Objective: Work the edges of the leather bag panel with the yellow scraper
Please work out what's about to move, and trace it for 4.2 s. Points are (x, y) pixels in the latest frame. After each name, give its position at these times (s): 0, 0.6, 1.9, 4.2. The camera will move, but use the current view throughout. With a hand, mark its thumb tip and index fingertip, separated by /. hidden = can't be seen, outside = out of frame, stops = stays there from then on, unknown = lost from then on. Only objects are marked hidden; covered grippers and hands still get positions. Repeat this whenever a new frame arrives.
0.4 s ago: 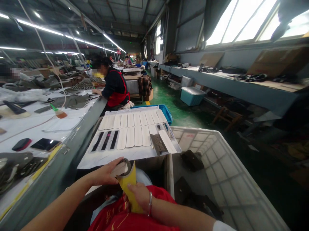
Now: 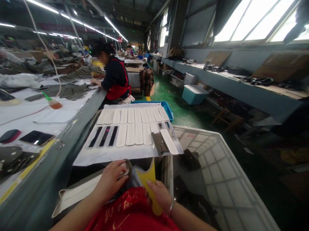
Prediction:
yellow scraper: (151, 185) (144, 172) (140, 169) (130, 176)
olive leather bag panel with white lining: (89, 189) (92, 186) (95, 182) (82, 184)
left hand: (125, 176)/(126, 174) (127, 176)/(126, 175) (126, 172)/(126, 174) (115, 170)/(122, 162)
right hand: (146, 180)/(145, 189) (138, 175)/(139, 176) (137, 167)/(136, 170) (126, 178)/(127, 184)

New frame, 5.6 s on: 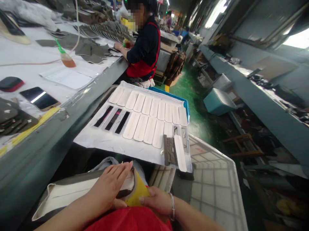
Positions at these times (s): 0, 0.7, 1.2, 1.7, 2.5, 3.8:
yellow scraper: hidden (138, 193) (135, 189) (165, 196) (138, 168) (147, 171)
left hand: (122, 206)/(131, 165) (120, 201)/(130, 161) (121, 194)/(130, 160) (119, 198)/(123, 169) (122, 191)/(124, 166) (126, 189)/(127, 165)

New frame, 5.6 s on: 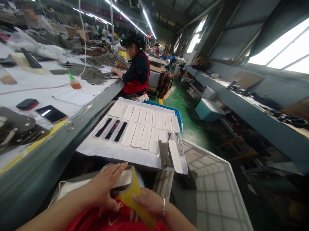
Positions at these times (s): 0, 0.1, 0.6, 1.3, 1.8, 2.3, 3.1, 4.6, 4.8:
yellow scraper: (135, 198) (145, 194) (150, 157) (146, 147) (142, 145) (143, 155) (146, 173) (147, 182) (147, 183)
olive leather bag panel with white lining: (89, 188) (89, 187) (91, 186) (96, 183) (98, 183) (105, 181) (111, 178) (107, 182) (107, 185)
left hand: (114, 204)/(126, 164) (116, 199)/(124, 161) (126, 184)/(127, 163) (124, 180)/(128, 162) (125, 174)/(129, 162) (126, 169)/(130, 161) (143, 161)/(142, 169) (129, 169)/(132, 170) (132, 172)/(132, 173)
right hand: (138, 190)/(134, 203) (142, 187)/(138, 200) (144, 154)/(143, 153) (140, 145)/(140, 146) (138, 142)/(137, 143) unknown

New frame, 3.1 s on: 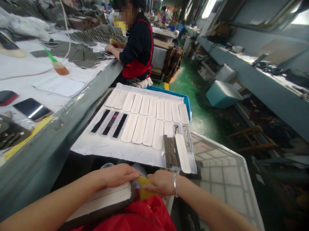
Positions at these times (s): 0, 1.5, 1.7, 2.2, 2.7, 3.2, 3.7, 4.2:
yellow scraper: (145, 187) (146, 201) (147, 202) (149, 202) (148, 200) stops
olive leather bag panel with white lining: (97, 203) (92, 208) (91, 215) (91, 215) (95, 211) (95, 208) (88, 206) (85, 210)
left hand: (141, 175)/(141, 182) (123, 185)/(128, 185) (127, 191)/(127, 190) (127, 192)/(127, 190) (127, 189)/(129, 187) (127, 181)/(131, 179) stops

